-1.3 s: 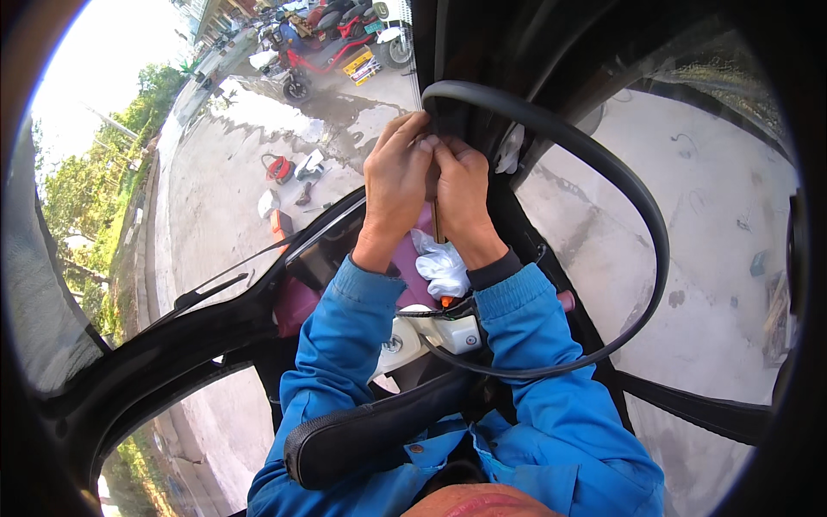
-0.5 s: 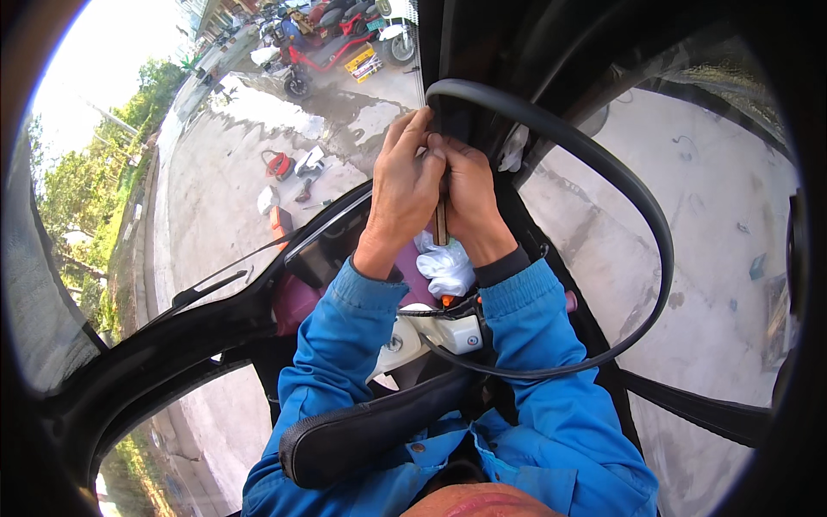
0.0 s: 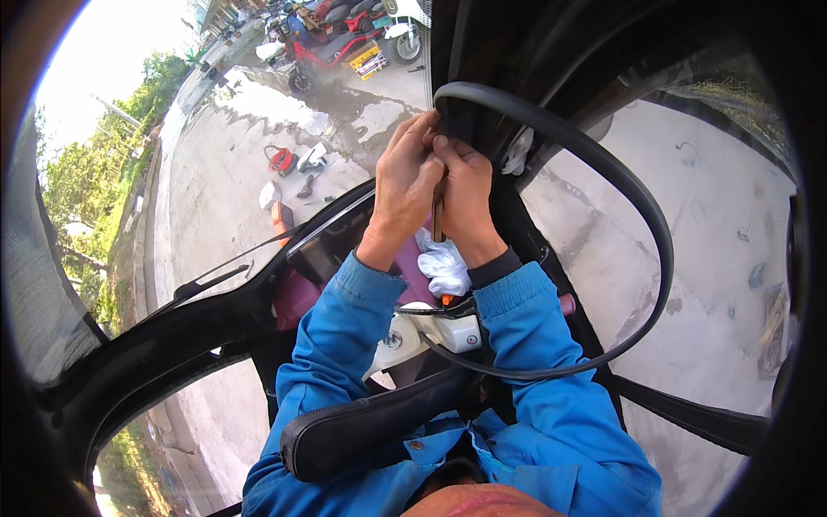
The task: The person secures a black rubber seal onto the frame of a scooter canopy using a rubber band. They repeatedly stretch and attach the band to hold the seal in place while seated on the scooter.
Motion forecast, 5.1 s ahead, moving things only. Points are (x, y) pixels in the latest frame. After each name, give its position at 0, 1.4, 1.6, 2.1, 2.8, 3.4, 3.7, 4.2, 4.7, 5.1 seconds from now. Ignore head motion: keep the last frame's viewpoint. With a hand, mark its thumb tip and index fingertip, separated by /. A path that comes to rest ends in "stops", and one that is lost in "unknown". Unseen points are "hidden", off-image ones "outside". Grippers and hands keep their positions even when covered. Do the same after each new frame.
black rubber seal strip: (655, 216) (657, 219) (660, 212) (656, 210) (659, 216) (646, 209) (647, 212) (651, 216) (651, 221) (626, 244)
slim flat-bladed tool with yellow-black handle: (438, 207) (430, 208) (434, 210) (453, 210) (428, 212) (446, 213) (444, 210) (449, 206) (438, 205) (514, 180)
left hand: (437, 157)/(435, 112) (434, 163)/(432, 114) (437, 161)/(434, 112) (442, 165)/(434, 111) (436, 166)/(429, 108) (443, 165)/(435, 111) (429, 162)/(432, 113) (435, 156)/(431, 119) (437, 150)/(435, 109) (445, 119)/(436, 113)
right hand: (439, 138)/(426, 141) (436, 139)/(423, 139) (440, 136)/(428, 138) (447, 146)/(432, 153) (437, 137)/(423, 138) (444, 144)/(429, 145) (439, 140)/(424, 145) (441, 132)/(425, 134) (439, 133)/(425, 130) (516, 156)/(511, 146)

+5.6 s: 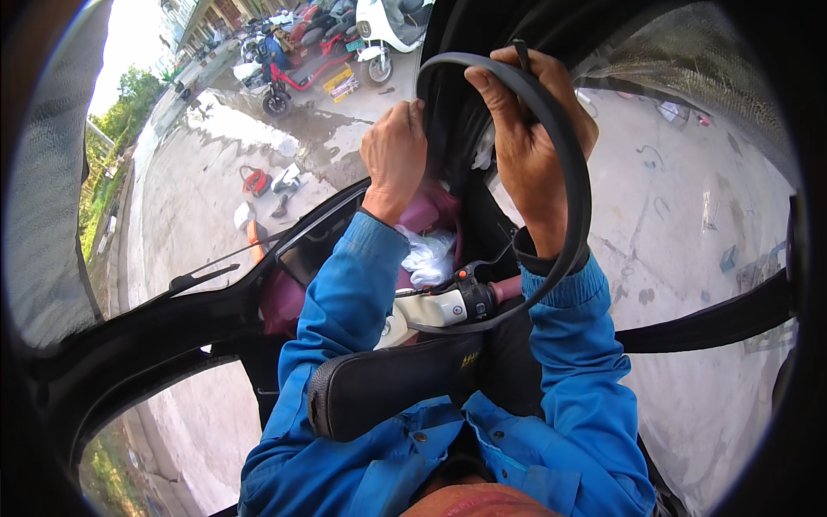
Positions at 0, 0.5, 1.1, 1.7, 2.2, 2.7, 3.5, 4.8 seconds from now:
black rubber seal strip: (575, 168) (506, 131) (516, 131) (569, 105) (576, 186) (574, 186) (578, 190) (568, 198)
slim flat-bladed tool with yellow-black handle: (527, 84) hidden hidden (540, 49) (524, 133) (437, 198) (426, 195) (420, 196)
left hand: (419, 102)/(411, 117) (428, 112)/(416, 110) (426, 109)/(414, 106) (427, 115)/(421, 106) (407, 132)/(419, 106) (409, 141)/(414, 109) stops
right hand: (468, 85)/(495, 61) (462, 35)/(477, 34) (465, 25)/(483, 27) (474, 49)/(484, 35) (506, 125)/(492, 123) (421, 141)/(411, 155) (421, 131)/(406, 137) (416, 132)/(401, 138)

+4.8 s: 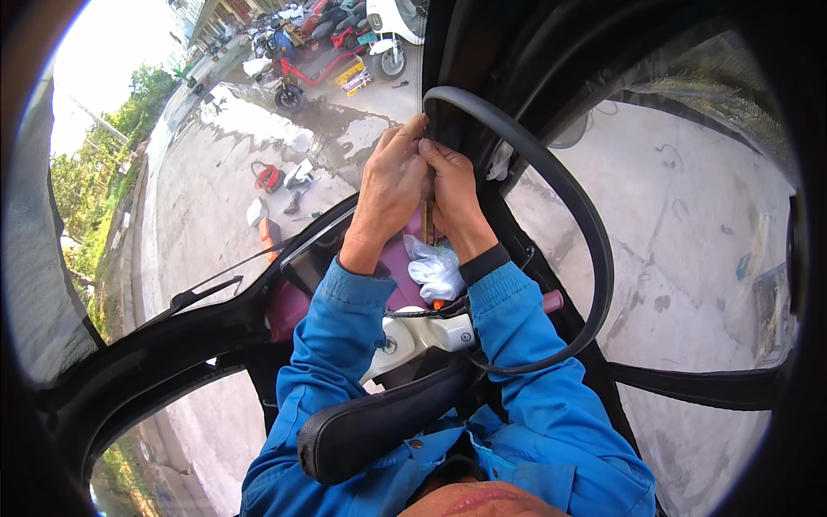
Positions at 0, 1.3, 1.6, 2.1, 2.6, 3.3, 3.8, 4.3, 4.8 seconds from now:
black rubber seal strip: (591, 220) (595, 216) (595, 214) (583, 214) (601, 206) (609, 204) (595, 209) (607, 207) (606, 211)
left hand: (415, 158)/(421, 117) (423, 164)/(420, 118) (423, 163)/(417, 119) (423, 169)/(421, 119) stops
right hand: (424, 140)/(408, 146) (424, 149)/(411, 156) (425, 146)/(410, 146) (425, 145)/(412, 142) (429, 157)/(415, 162) (425, 149)/(413, 154) (427, 147)/(414, 148) (428, 157)/(414, 163) (425, 149)/(414, 149)

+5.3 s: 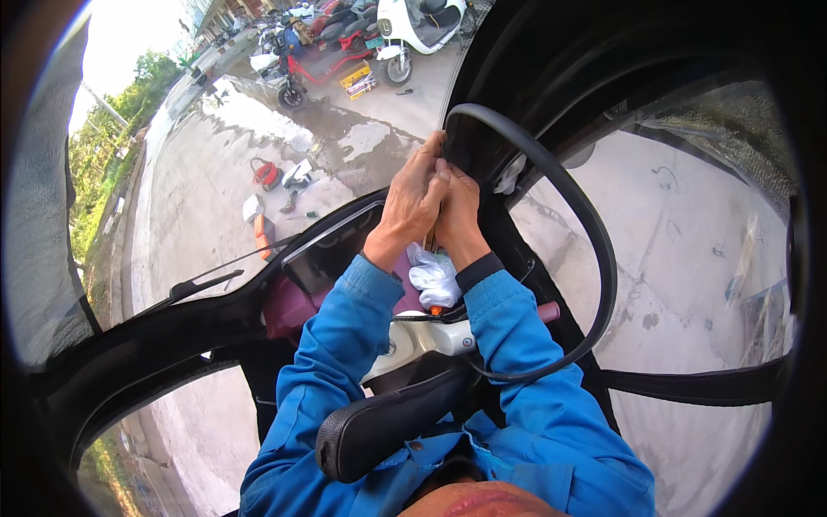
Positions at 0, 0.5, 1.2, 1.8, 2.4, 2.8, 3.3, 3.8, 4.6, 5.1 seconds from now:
black rubber seal strip: (597, 233) (599, 234) (600, 159) (600, 160) (593, 152) (579, 151) (549, 177) (591, 160) (645, 139) (623, 163)
slim flat-bladed tool with yellow-black handle: (432, 226) (520, 225) (571, 85) (570, 75) (570, 75) (561, 81) (578, 272) (575, 303) (590, 299) (596, 260)
left hand: (443, 172)/(438, 133) (453, 125)/(444, 133) (461, 123)/(450, 113) (462, 118)/(453, 116) (467, 119)/(448, 110) (475, 84)/(459, 77) (469, 82)/(460, 80) (480, 78)/(473, 73) (474, 90)/(470, 72) (448, 116)/(460, 83)
right hand: (441, 159)/(427, 158) (519, 174)/(529, 160) (517, 83)/(535, 69) (506, 72)/(521, 63) (515, 65)/(521, 61) (509, 72)/(516, 65) (588, 216)/(566, 201) (556, 286)/(552, 269) (593, 252)/(587, 234) (578, 237)/(574, 225)

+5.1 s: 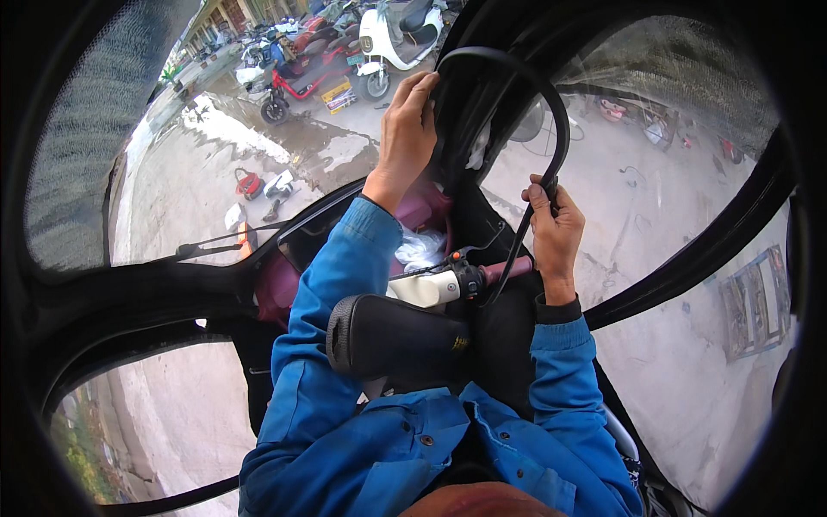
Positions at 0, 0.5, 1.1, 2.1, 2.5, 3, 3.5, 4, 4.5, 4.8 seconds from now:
black rubber seal strip: (562, 123) (524, 130) (489, 145) (523, 92) (523, 77) (537, 83) (615, 86) (694, 90) hidden hidden
slim flat-bladed tool with yellow-black handle: (553, 204) (521, 214) hidden (548, 148) (555, 127) (570, 123) (577, 337) (677, 397) hidden hidden
left hand: (429, 98)/(438, 73) (427, 107)/(431, 77) (433, 98)/(435, 82) (451, 102)/(436, 84) (449, 111)/(433, 82) (522, 232)/(519, 232) (648, 150)/(646, 182) (678, 29)/(707, 76) unknown
right hand: (534, 184)/(531, 179) (503, 198)/(492, 191) (499, 165)/(480, 177) (524, 126)/(521, 134) (527, 99)/(526, 123) (546, 93)/(548, 113) (553, 327)/(573, 297) (673, 369)/(702, 354) unknown

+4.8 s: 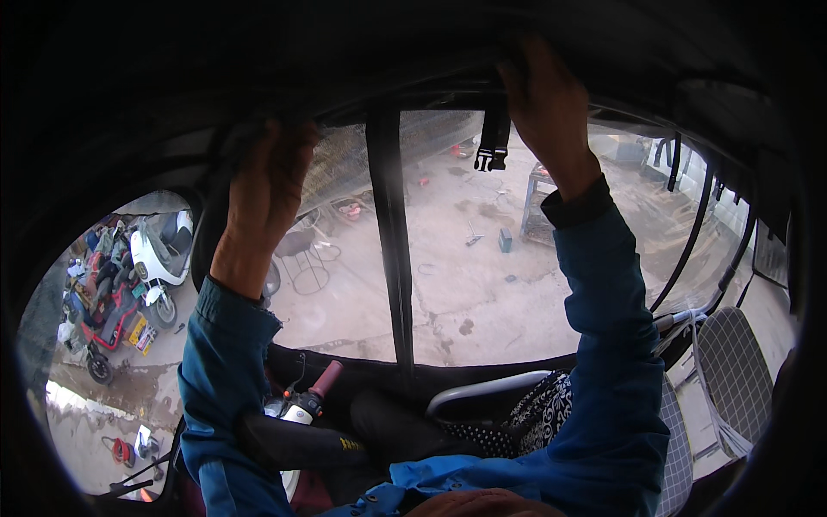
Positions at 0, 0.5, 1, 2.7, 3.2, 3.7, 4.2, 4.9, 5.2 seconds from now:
black rubber seal strip: (329, 101) (331, 99) (319, 105) (352, 164) (364, 220) (338, 182) (357, 168) (365, 246) (335, 246)
slim flat-bladed tool with yellow-black handle: hidden hidden hidden hidden hidden hidden hidden (290, 347) (251, 348)
left hand: (268, 130)/(289, 111) (250, 125)/(265, 107) (245, 125)/(275, 115) (210, 264)/(201, 261) (203, 282)/(197, 282) (200, 288)/(198, 291) (199, 290)/(197, 289) (201, 288)/(196, 287) (201, 298)/(199, 292)

